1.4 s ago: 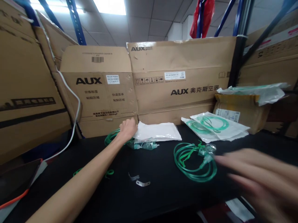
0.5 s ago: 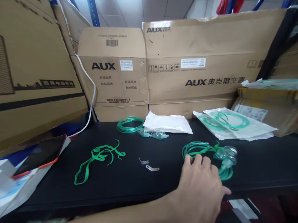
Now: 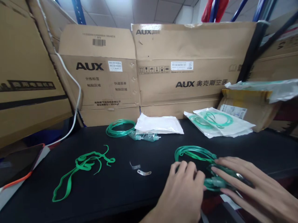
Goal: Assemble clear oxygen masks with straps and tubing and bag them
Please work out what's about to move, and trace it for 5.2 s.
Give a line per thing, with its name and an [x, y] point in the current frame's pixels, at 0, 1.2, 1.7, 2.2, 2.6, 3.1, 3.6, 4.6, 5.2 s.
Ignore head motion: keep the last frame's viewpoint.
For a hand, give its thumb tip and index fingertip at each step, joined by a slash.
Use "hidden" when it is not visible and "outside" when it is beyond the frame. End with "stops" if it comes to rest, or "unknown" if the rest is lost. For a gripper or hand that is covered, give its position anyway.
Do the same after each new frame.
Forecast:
clear oxygen mask: [224, 176] hidden hidden [219, 151] [208, 145] [204, 173] [221, 161] [213, 172] [212, 176]
coiled green tubing: [196, 161] hidden [186, 154] [122, 126] stops
green elastic strap: [200, 157] hidden hidden hidden [186, 137] [189, 164] [197, 159] [196, 165] [196, 176]
left hand: [202, 188]/[201, 184] [262, 187]/[240, 184] [176, 116]/[179, 126] [124, 123]/[124, 117] [166, 149]/[170, 139] [184, 168]/[188, 172] [182, 161]/[185, 172] [189, 174]/[194, 182] [193, 170]/[197, 169]

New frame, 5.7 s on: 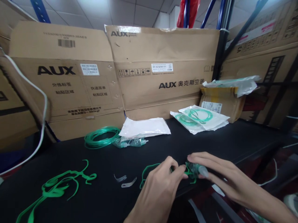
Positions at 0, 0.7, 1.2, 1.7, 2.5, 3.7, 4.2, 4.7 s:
clear oxygen mask: [197, 170] [209, 157] [205, 158] [189, 164] [161, 166] [164, 172] [162, 177] [164, 176]
green elastic strap: [156, 168] [140, 164] [123, 159] [76, 176] stops
left hand: [179, 172]/[188, 176] [162, 176]/[164, 184] [129, 161]/[132, 168] [84, 169]/[89, 155] [152, 177]/[153, 158] [155, 186]/[163, 179] [153, 179]/[152, 176] [156, 185]/[160, 189]
right hand: [204, 173]/[190, 160] [215, 161]/[202, 150] [210, 163]/[199, 150] [193, 172]/[181, 156] [180, 177]/[155, 169] [167, 180]/[158, 166] [165, 178]/[156, 169] [165, 176]/[154, 169]

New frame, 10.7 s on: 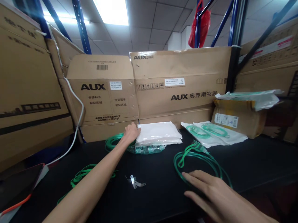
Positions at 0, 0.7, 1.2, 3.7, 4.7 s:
clear oxygen mask: [200, 147] [200, 147] [210, 180] hidden [182, 175]
coiled green tubing: [201, 166] [194, 168] [180, 182] [122, 141] [122, 141]
green elastic strap: [187, 152] [187, 152] [188, 164] hidden [174, 170]
left hand: [141, 128]/[137, 125] [238, 198]/[226, 191] [158, 193]/[166, 190] [130, 132]/[130, 125] [172, 176]/[181, 170]
right hand: [187, 192]/[177, 179] [200, 145]/[194, 141] [217, 188]/[205, 167] unknown

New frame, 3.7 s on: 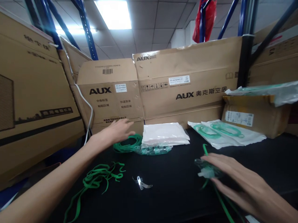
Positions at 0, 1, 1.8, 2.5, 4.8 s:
clear oxygen mask: hidden [190, 179] [183, 193] [193, 193] [204, 177]
green elastic strap: hidden [181, 172] [170, 177] [174, 192] hidden
left hand: [135, 133]/[136, 126] [179, 179]/[189, 174] [164, 186]/[175, 190] [166, 201]/[174, 203] unknown

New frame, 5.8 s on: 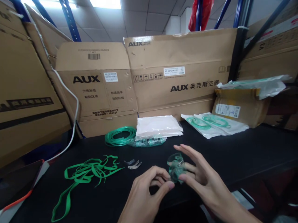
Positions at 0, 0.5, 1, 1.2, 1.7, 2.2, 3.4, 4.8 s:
clear oxygen mask: [176, 167] [172, 172] [175, 174] [174, 175] [174, 174] [175, 175] [168, 140] hidden
left hand: [170, 181]/[171, 181] [167, 177]/[170, 183] [166, 185]/[173, 180] [164, 185]/[171, 178] [165, 180]/[167, 180] [167, 183]/[173, 184] unknown
right hand: [182, 174]/[179, 149] [177, 182]/[165, 166] [177, 183]/[167, 159] [176, 183]/[166, 161] [174, 176]/[164, 165] [174, 180]/[162, 171] [170, 144]/[165, 135] [195, 128]/[194, 124]

